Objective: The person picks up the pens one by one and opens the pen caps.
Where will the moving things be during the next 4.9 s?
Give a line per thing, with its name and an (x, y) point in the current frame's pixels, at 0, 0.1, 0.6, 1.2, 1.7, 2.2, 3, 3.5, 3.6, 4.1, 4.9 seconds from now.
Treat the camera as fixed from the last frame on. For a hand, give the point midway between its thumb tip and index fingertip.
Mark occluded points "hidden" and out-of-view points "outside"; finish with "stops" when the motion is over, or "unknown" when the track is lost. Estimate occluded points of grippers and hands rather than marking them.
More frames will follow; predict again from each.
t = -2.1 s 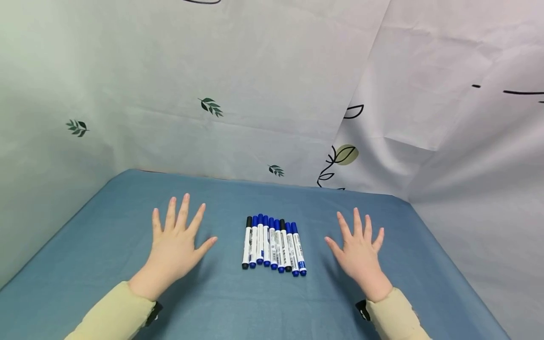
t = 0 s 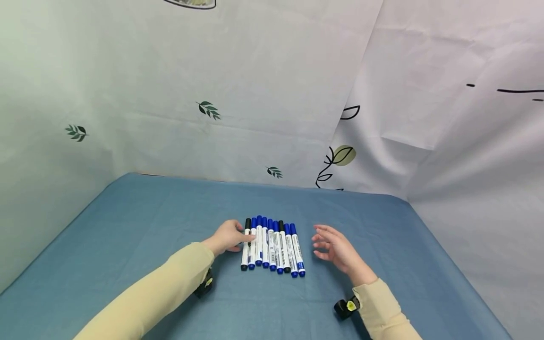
white marker with black end: (246, 248) (246, 248) (246, 248) (244, 248) (238, 248) (234, 250) (247, 259) (253, 267) (253, 268) (259, 263) (263, 258)
black marker cap: (247, 223) (247, 223) (248, 223) (247, 223) (246, 221) (248, 225) (270, 239) (280, 250) (280, 254) stops
left hand: (243, 237) (243, 238) (243, 240) (241, 240) (237, 240) (236, 242) (251, 254) (259, 260) (260, 262) (259, 269) (259, 270)
right hand: (313, 230) (312, 231) (311, 230) (308, 233) (306, 234) (303, 234) (292, 234) (274, 251) (273, 254) (279, 259) (279, 255)

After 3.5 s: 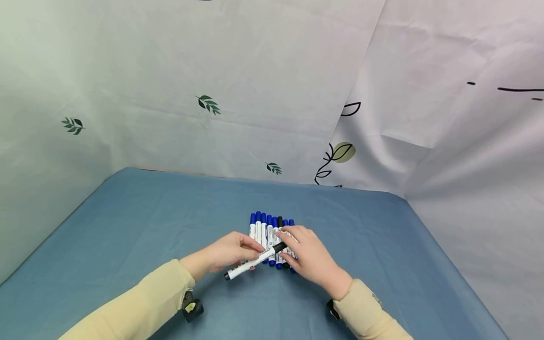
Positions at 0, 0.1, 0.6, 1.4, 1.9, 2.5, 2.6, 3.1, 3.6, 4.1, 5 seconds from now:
white marker with black end: (252, 263) (253, 264) (259, 259) (263, 254) (222, 252) (219, 247) (217, 246) (207, 244) (186, 245) (164, 241) (155, 246)
black marker cap: (280, 246) (280, 250) (281, 252) (280, 252) (301, 241) (323, 229) (321, 230) (319, 237) (314, 243) stops
left hand: (259, 256) (259, 258) (258, 264) (259, 266) (228, 256) (222, 251) (220, 250) (209, 244) (187, 244) (161, 238) (152, 245)

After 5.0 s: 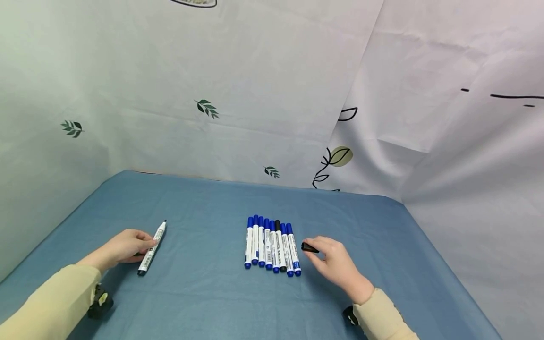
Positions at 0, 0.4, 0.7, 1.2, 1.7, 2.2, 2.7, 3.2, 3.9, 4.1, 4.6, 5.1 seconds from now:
black marker cap: (309, 247) (308, 248) (308, 249) (307, 248) (307, 249) (306, 250) (304, 248) (304, 247) (316, 242) (324, 240) (334, 250) (335, 254)
left hand: (149, 248) (147, 248) (147, 248) (145, 247) (145, 245) (152, 235) (187, 243) (204, 246) (228, 242) (231, 242) (232, 241) (236, 244)
right hand: (299, 252) (298, 252) (297, 252) (297, 253) (296, 254) (296, 256) (294, 256) (295, 253) (305, 244) (316, 239) (329, 246) (330, 251)

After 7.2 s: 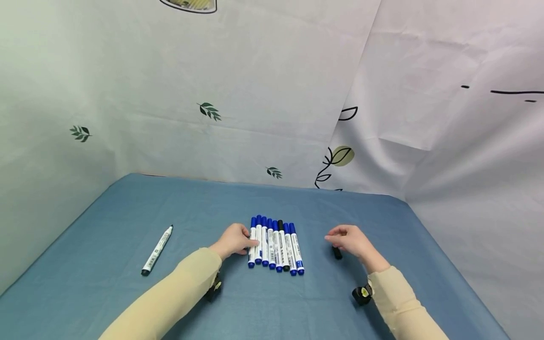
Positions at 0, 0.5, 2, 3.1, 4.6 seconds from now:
white marker with blue end: (252, 246) (253, 246) (243, 238) (263, 266) (245, 255)
blue marker cap: (253, 222) (253, 222) (252, 212) (289, 251) (318, 229)
left hand: (249, 244) (248, 244) (240, 235) (264, 263) (245, 260)
right hand: (325, 240) (317, 242) (301, 250) (279, 253) (311, 231)

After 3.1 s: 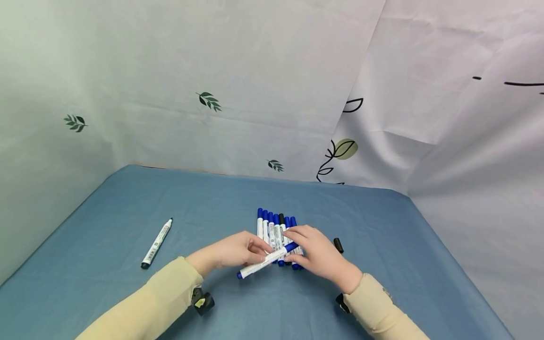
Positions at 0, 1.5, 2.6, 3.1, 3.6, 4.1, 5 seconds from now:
white marker with blue end: (264, 262) (246, 249) (224, 244) (210, 243) (190, 239) (173, 240) (167, 243)
blue marker cap: (291, 246) (320, 225) (314, 235) (314, 238) (315, 240) (314, 241) (311, 243)
left hand: (265, 258) (246, 255) (224, 250) (207, 246) (187, 240) (167, 239) (160, 243)
right hand: (280, 249) (313, 226) (304, 236) (305, 240) (304, 241) (303, 243) (301, 246)

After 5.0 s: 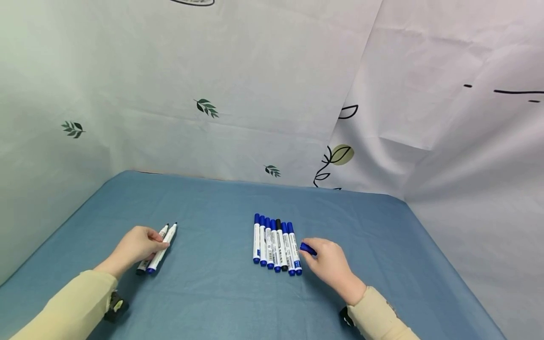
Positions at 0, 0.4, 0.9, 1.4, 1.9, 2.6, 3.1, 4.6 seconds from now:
white marker with blue end: (162, 248) (161, 248) (161, 250) (160, 253) (159, 253) (157, 260) stops
blue marker cap: (308, 248) (308, 249) (307, 249) (307, 250) (307, 249) (308, 249) (305, 247) (318, 240)
left hand: (156, 248) (155, 250) (156, 250) (156, 251) (155, 250) (156, 247) (178, 245) (239, 242)
right hand: (298, 251) (297, 251) (297, 252) (296, 252) (296, 252) (297, 252) (296, 252) (313, 239)

